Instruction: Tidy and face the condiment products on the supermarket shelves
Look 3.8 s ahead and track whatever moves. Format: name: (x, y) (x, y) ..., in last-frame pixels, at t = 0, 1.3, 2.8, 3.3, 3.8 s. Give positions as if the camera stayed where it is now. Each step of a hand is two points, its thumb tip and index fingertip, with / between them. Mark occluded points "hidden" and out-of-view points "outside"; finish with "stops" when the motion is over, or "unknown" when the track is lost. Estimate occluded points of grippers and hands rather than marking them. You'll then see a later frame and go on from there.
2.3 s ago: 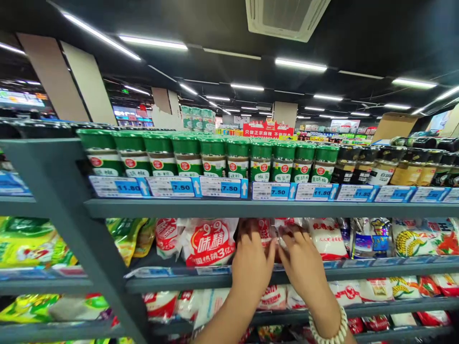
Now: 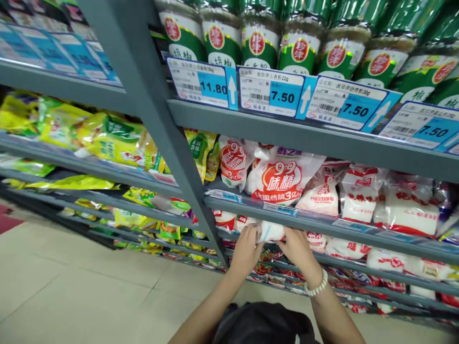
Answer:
white MSG bag with red print and blue stripe: (269, 231) (272, 240) (283, 259) (279, 249) (280, 234)
left hand: (260, 239)/(260, 237) (266, 225)/(266, 220) unknown
right hand: (282, 239)/(277, 226) (286, 244)/(292, 232) (292, 264)/(293, 270) (282, 256)/(291, 236) (283, 239)/(289, 224)

